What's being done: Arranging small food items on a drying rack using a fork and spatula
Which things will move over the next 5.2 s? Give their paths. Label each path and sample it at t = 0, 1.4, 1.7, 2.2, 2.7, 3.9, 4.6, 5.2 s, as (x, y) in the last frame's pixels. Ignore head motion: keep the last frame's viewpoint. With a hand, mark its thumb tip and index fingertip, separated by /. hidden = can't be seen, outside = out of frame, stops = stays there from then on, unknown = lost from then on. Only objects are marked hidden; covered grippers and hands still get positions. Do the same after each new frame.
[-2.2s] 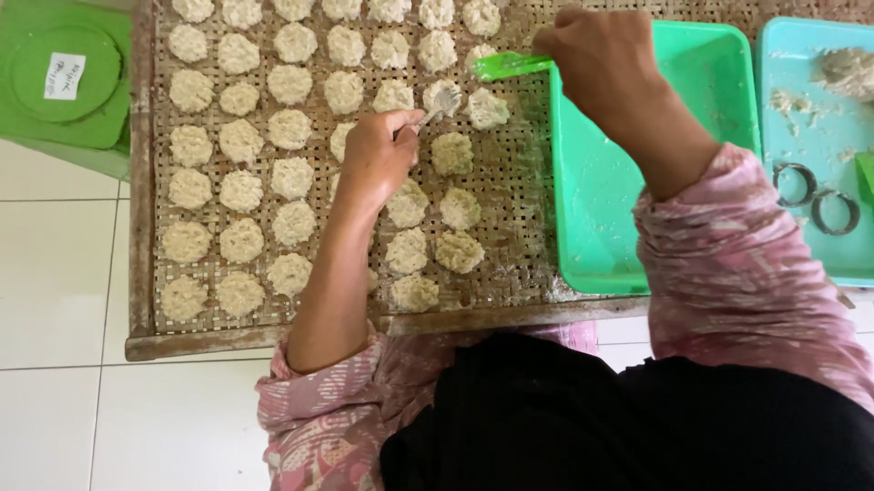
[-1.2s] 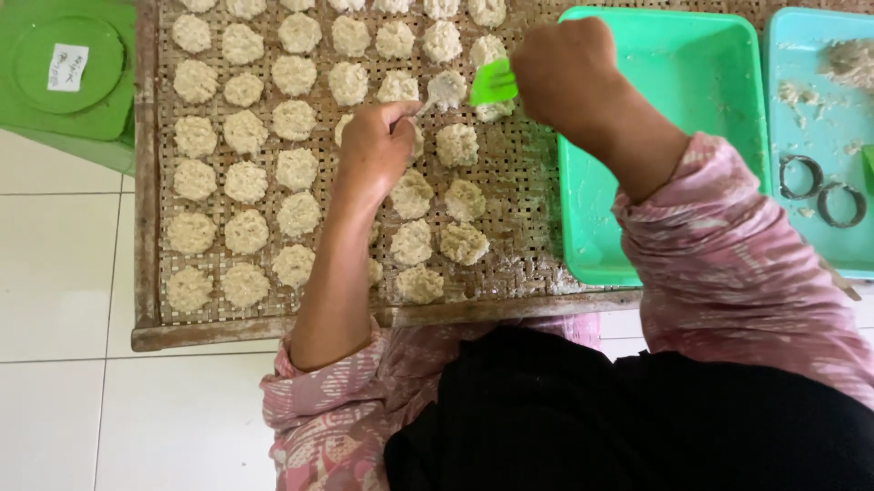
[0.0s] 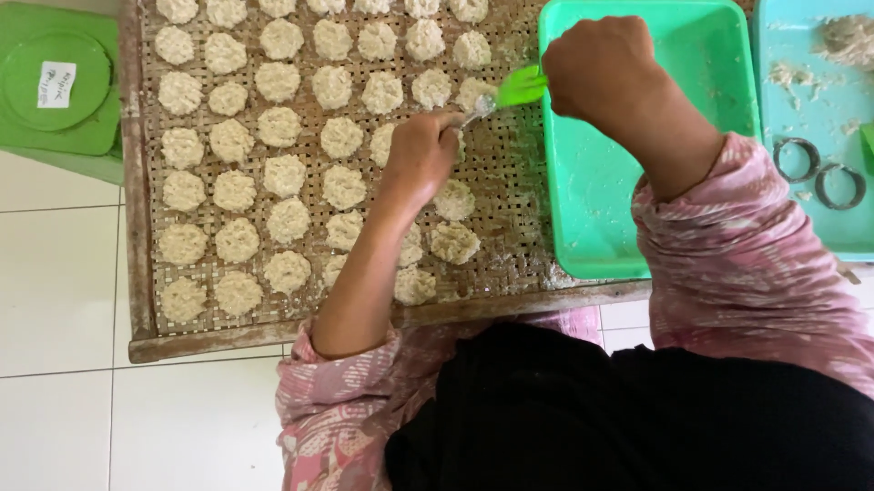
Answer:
metal fork: (463, 121) (454, 122) (509, 131) (619, 200) (637, 207) (606, 199) (597, 197) (608, 200)
small green plastic spatula: (537, 83) (527, 80) (686, 68) (774, 250) (768, 260) (734, 186) (716, 194) (750, 172)
round pale dough patty: hidden hidden (659, 200) (659, 200) (659, 200) (676, 207) (683, 214) (681, 206)
left hand: (452, 133)/(470, 121) (440, 137)/(451, 121) (483, 159)/(501, 130) (599, 221)/(610, 192) (620, 226)/(631, 200) (590, 212)/(602, 192) (581, 211)/(591, 192) (595, 210)/(604, 189)
right hand: (577, 79)/(584, 76) (562, 76)/(562, 79) (786, 104)/(772, 99) (827, 267)/(816, 258) (825, 282)/(820, 289) (784, 179)/(765, 177) (761, 202)/(751, 200) (822, 158)/(799, 162)

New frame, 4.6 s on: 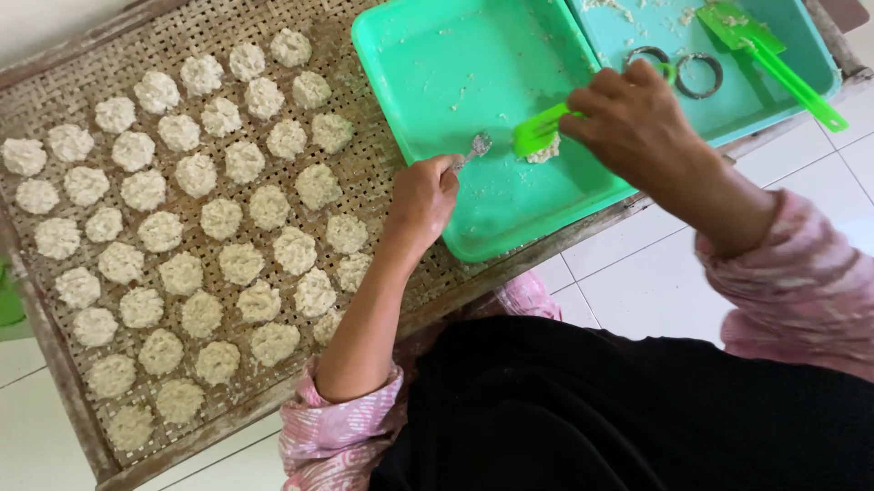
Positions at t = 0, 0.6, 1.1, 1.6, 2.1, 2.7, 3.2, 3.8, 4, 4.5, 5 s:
metal fork: (463, 161) (473, 160) (471, 164) (474, 159) (479, 161) (472, 155) (477, 161) (498, 153) (499, 161) (465, 162) (267, 204)
small green plastic spatula: (557, 120) (571, 92) (632, 96) (621, 133) (594, 97) (523, 109) (564, 88) (631, 170) (606, 181) (559, 153) (385, 159)
round pale dough patty: (542, 147) (533, 143) (533, 143) (533, 143) (537, 140) (536, 139) (528, 136) (544, 147) (545, 151) (506, 140) (339, 173)
left hand: (453, 180)/(458, 158) (464, 175)/(466, 151) (459, 185)/(468, 156) (460, 180)/(467, 154) (463, 190)/(474, 158) (457, 168)/(467, 153) (462, 177)/(470, 154) (477, 170)/(492, 144) (482, 180)/(489, 150) (446, 194)/(458, 163) (264, 239)/(258, 201)
right hand: (596, 113)/(586, 115) (620, 58)/(604, 68) (693, 88)/(664, 83) (673, 138)/(645, 112) (639, 70)/(614, 69) (560, 82)/(561, 91) (614, 47)/(582, 59) (672, 173)/(662, 156) (655, 194)/(652, 187) (591, 164)/(579, 144) (421, 157)/(403, 142)

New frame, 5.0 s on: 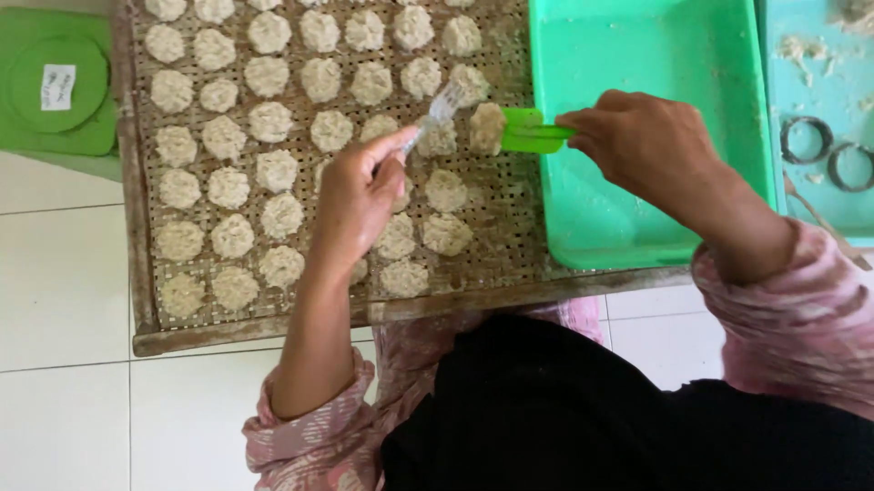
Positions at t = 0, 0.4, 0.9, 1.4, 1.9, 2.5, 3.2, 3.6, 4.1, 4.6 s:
metal fork: (419, 132) (463, 158) (457, 152) (460, 150) (434, 150) (450, 150) (441, 156) (436, 147) (416, 141) (437, 146)
small green plastic spatula: (541, 131) (522, 114) (515, 107) (527, 102) (533, 110) (519, 95) (526, 90) (521, 87) (500, 116) (538, 106)
left hand: (403, 165)/(412, 126) (443, 179)/(458, 157) (437, 178)/(453, 155) (443, 169)/(458, 150) (417, 175)/(428, 148) (437, 175)/(449, 152) (424, 178)/(437, 155) (424, 167)/(432, 148) (403, 162)/(413, 133) (426, 163)/(438, 142)
right hand: (579, 142)/(566, 121) (555, 100)/(557, 101) (552, 92)/(557, 90) (564, 82)/(560, 81) (582, 91)/(582, 95) (570, 91)/(557, 92) (580, 79)/(570, 89) (569, 71)/(555, 76) (548, 110)/(541, 120) (579, 99)/(589, 108)

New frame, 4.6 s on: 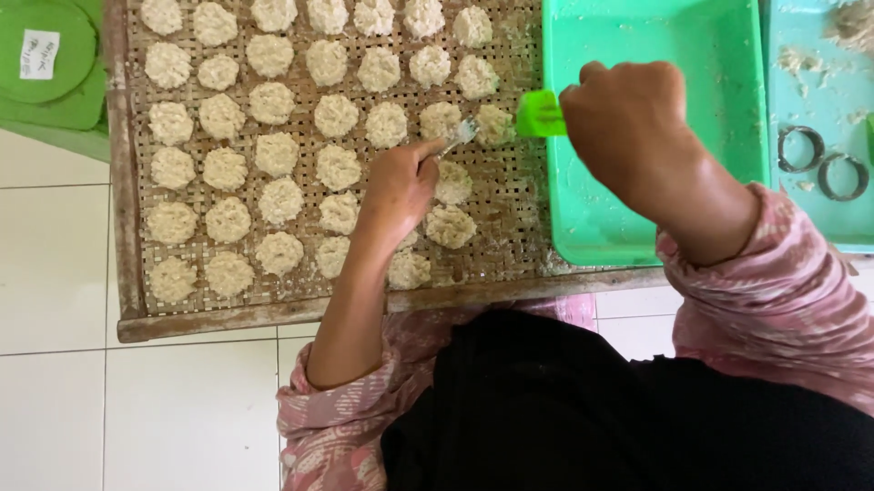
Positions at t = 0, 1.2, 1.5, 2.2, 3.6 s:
metal fork: (447, 147) (444, 150) (441, 140) (445, 143) (551, 154)
small green plastic spatula: (553, 113) (532, 96) (522, 112) (538, 90) (805, 213)
left hand: (434, 164)/(447, 143) (433, 165)/(446, 146) (432, 160)/(440, 134) (432, 171)/(438, 139) (530, 190)/(543, 153)
right hand: (595, 109)/(604, 119) (582, 91)/(573, 92) (565, 101)/(550, 101) (586, 83)/(574, 82) (780, 245)/(815, 220)

